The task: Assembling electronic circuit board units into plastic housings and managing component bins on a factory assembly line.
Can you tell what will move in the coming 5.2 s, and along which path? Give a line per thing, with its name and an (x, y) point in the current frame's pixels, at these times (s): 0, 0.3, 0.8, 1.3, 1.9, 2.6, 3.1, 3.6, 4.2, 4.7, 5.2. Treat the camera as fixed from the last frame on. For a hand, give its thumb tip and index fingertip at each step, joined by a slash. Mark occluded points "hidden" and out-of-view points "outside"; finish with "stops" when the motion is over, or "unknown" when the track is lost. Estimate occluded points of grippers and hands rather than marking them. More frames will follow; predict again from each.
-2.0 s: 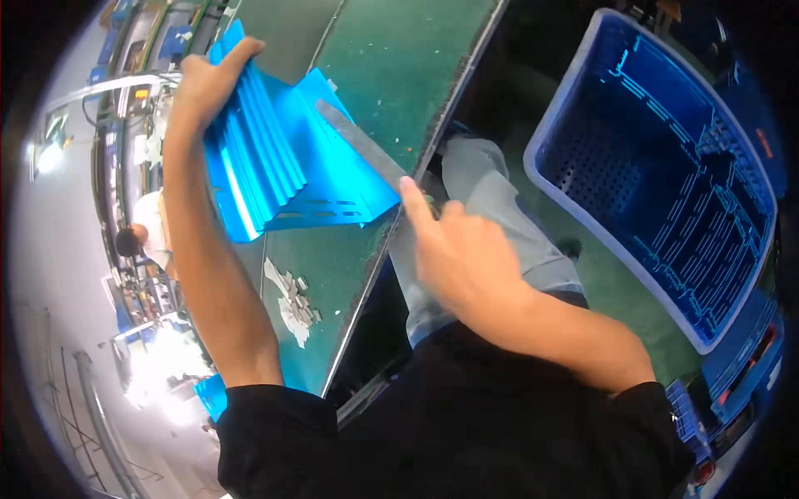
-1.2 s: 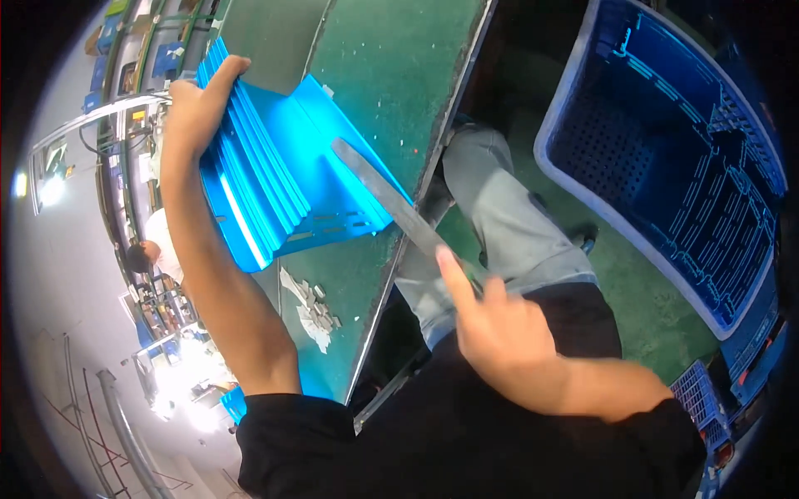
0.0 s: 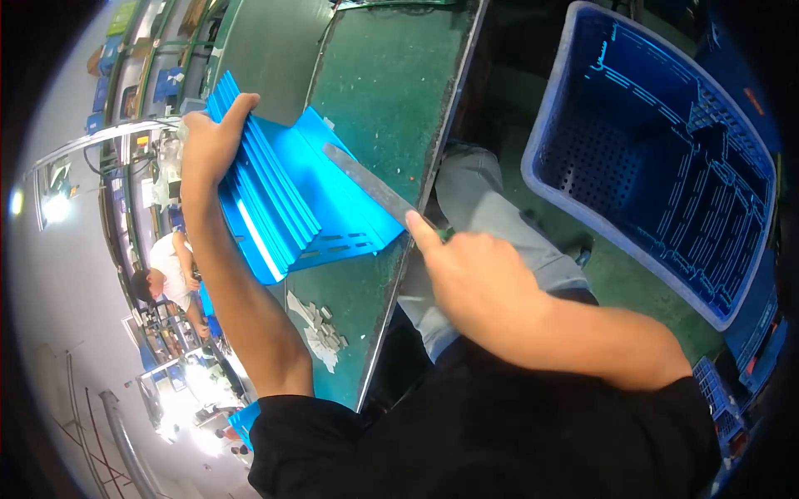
stack of blue housings: (300, 190) (299, 175) (309, 182) (195, 250) (213, 272) (295, 249) (339, 213) (337, 209) (333, 229) (372, 254) (345, 225)
metal file with green handle: (387, 197) (365, 149) (405, 164) (398, 90) (396, 107) (417, 123) (417, 123) (417, 123) (417, 123) (417, 123) (398, 92)
left hand: (253, 97)/(207, 124) (264, 87)/(218, 111) (254, 109)/(210, 125) (195, 264)/(151, 285) (212, 306)/(192, 307) (277, 300)/(259, 275) (299, 253)/(303, 254) (306, 265)/(316, 246) (331, 313)/(327, 295) (317, 297)/(342, 276) (341, 263)/(349, 253)
right hand: (437, 254)/(415, 206) (419, 214)/(403, 178) (478, 237)/(457, 187) (447, 127)/(455, 101) (445, 140)/(443, 106) (255, 141)/(259, 130) (568, 209)/(566, 199) (419, 240)/(421, 231) (364, 247)/(358, 230) (367, 132)/(361, 151) (449, 113)/(459, 91)

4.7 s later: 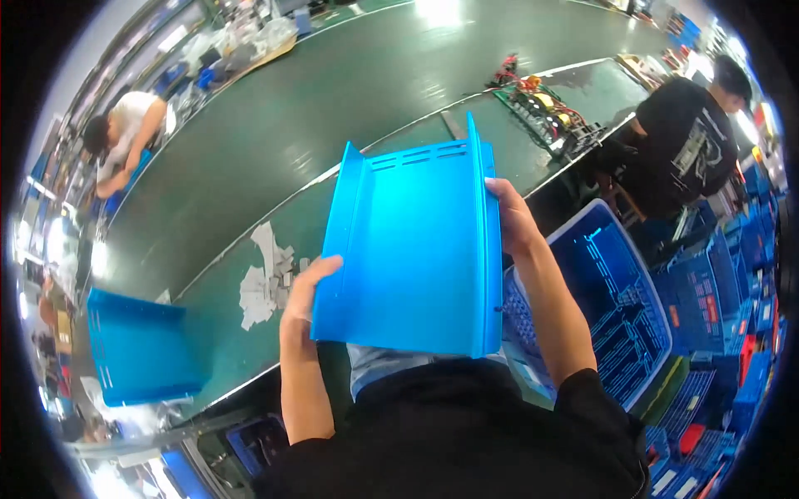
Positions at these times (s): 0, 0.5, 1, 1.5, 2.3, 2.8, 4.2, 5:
stack of blue housings: (412, 247) (399, 213) (394, 207) (394, 204) (394, 204) (389, 210) (341, 206) (138, 306)
metal file with green handle: (453, 126) (480, 167) (508, 161) (225, 329) (209, 290) (226, 330) stops
circuit board unit with black end panels: (544, 112) (544, 112) (544, 112) (544, 112) (544, 112) (544, 112) (500, 142) (496, 143)
left hand: (319, 249)/(344, 250) (370, 237)/(364, 237) (376, 231)/(351, 230) (268, 334)/(262, 328) (250, 298)/(244, 300) (334, 226)/(324, 226) (292, 216)/(292, 236) (161, 344)/(146, 361)
right hand: (488, 175)/(465, 181) (504, 204)/(515, 197) (525, 218)/(523, 212) (321, 392)/(310, 358) (518, 283)/(515, 278) (575, 139)/(575, 155) (568, 151)/(561, 151) (565, 147)/(563, 152)

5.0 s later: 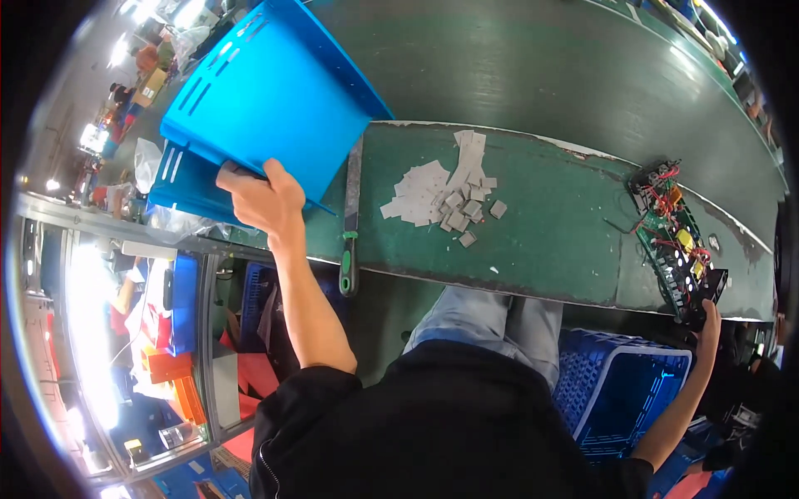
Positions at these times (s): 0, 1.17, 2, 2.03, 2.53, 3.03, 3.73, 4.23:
stack of blue housings: (272, 106) (392, 58) (337, 95) (337, 95) (336, 107) (329, 111) (341, 107) (341, 107)
left hand: (269, 160)/(234, 166) (349, 113)/(325, 89) (328, 154)/(293, 160) (329, 155)/(293, 161) (354, 185)/(275, 184) (366, 205)/(300, 195) (435, 281)/(430, 269) (445, 257)/(441, 253)
right hand: (708, 299)/(702, 299) (708, 302)/(702, 301) (709, 304)/(703, 305) (709, 305)/(703, 305) (712, 301)/(719, 306) (491, 225)/(493, 213) (476, 169)/(482, 157) (483, 175)/(495, 165)

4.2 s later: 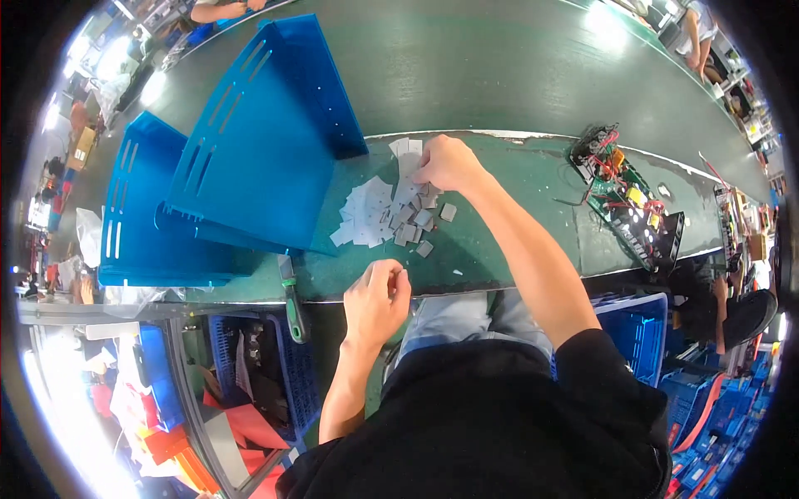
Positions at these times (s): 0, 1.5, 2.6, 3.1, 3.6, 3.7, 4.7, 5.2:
long gray insulating strip: hidden (588, 264) (618, 236) stops
left hand: (405, 273)/(400, 271) (570, 254)/(571, 252) (601, 216)/(599, 213) (600, 219)/(597, 217) (600, 218)/(597, 215) (600, 219)/(598, 216) (605, 226)/(594, 209) (603, 224)/(590, 216)
right hand: (423, 180)/(432, 167) (605, 282)/(599, 276) (633, 260)/(635, 261) (633, 263)/(635, 264) (635, 259)/(636, 261) (634, 259)/(635, 262) (618, 240)/(660, 249) (627, 249)/(670, 252)

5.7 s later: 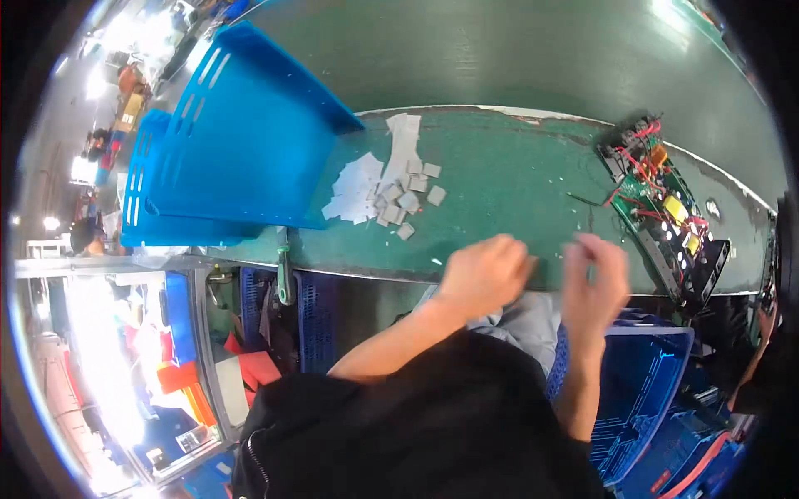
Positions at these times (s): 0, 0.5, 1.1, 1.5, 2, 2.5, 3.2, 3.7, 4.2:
white insulating plate: hidden (375, 180) (586, 202) (708, 235) (696, 206) stops
left hand: (533, 263)/(517, 260) (379, 237)/(371, 247) (505, 247)/(511, 234) (702, 222)/(705, 221) (690, 190)/(688, 192) (682, 188)/(689, 198) (693, 195)/(689, 196) stops
right hand: (579, 247)/(585, 236) (373, 196)/(386, 182) (528, 259)/(530, 251) (711, 251)/(711, 247) (705, 225)/(702, 226) (709, 234)/(702, 227) (707, 233)/(703, 230) stops

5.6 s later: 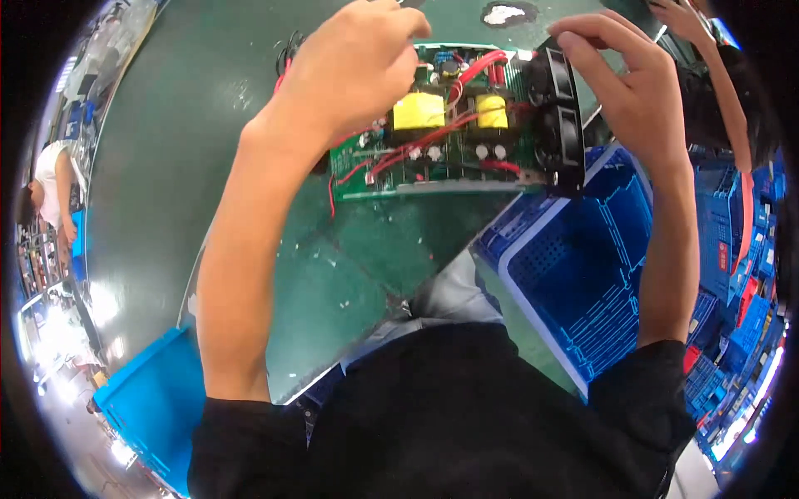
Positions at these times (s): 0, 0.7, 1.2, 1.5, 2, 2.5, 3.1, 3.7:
circuit board unit with black end panels: (431, 121) (431, 121) (431, 121) (431, 121) (431, 121) (425, 106) (389, 123) (408, 119)
white insulating plate: (456, 46) (456, 46) (456, 46) (456, 46) (456, 46) (467, 42) (459, 70) (466, 47)
left hand: (430, 45)/(416, 27) (384, 294)/(377, 284) (392, 311)/(384, 301) (412, 323)/(407, 315) (392, 161)/(394, 147) (449, 89)/(447, 64) (428, 98)/(432, 79) (438, 83)/(435, 66)
right hand: (575, 40)/(563, 29) (516, 295)/(510, 281) (517, 306)/(509, 298) (503, 288)/(495, 276) (602, 150)/(612, 125) (547, 85)/(544, 64) (497, 97)/(490, 73) (503, 50)/(504, 38)

